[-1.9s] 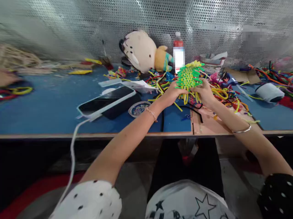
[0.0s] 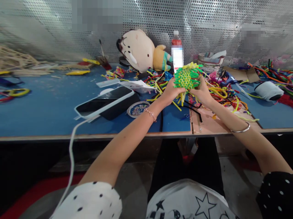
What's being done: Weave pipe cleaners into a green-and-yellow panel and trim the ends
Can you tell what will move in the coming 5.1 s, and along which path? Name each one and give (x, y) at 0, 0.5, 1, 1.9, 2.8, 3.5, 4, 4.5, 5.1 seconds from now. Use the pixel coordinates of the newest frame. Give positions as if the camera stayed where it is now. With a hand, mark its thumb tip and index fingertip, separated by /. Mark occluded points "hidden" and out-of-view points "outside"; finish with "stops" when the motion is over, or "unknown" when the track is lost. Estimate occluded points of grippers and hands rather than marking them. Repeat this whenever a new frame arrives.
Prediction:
right hand: (185, 90)/(190, 77) (185, 91)/(190, 77) (189, 90)/(192, 79) (187, 89)/(190, 79) (194, 87)/(198, 83) (193, 89)/(195, 81) (191, 88)/(194, 80) (195, 87)/(198, 79) (192, 88)/(197, 80)

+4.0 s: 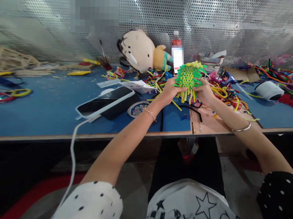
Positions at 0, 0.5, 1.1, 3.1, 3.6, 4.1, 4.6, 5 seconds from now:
green-and-yellow woven pipe cleaner panel: (188, 78) (185, 74) (187, 77) (192, 76) (191, 76) (192, 77) (193, 75) (193, 74)
right hand: (191, 88)/(194, 80) (195, 87)/(198, 79) (192, 88)/(197, 80) (190, 85)/(196, 79) (190, 85)/(197, 78) (189, 84)/(197, 77) (189, 83)/(197, 77) (188, 84)/(198, 75)

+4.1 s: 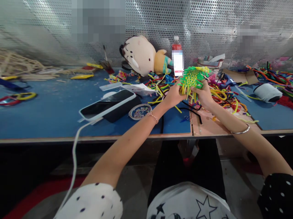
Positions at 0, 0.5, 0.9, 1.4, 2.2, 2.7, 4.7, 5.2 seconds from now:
left hand: (189, 96)/(187, 83) (189, 95)/(186, 78) (192, 92)/(187, 79) (191, 92)/(189, 90) (190, 90)/(187, 90) (191, 91)/(188, 88) unknown
right hand: (189, 87)/(196, 80) (189, 86)/(197, 80) (187, 87)/(197, 78) (188, 88)/(198, 74) (187, 88)/(195, 74) (187, 90)/(193, 77) stops

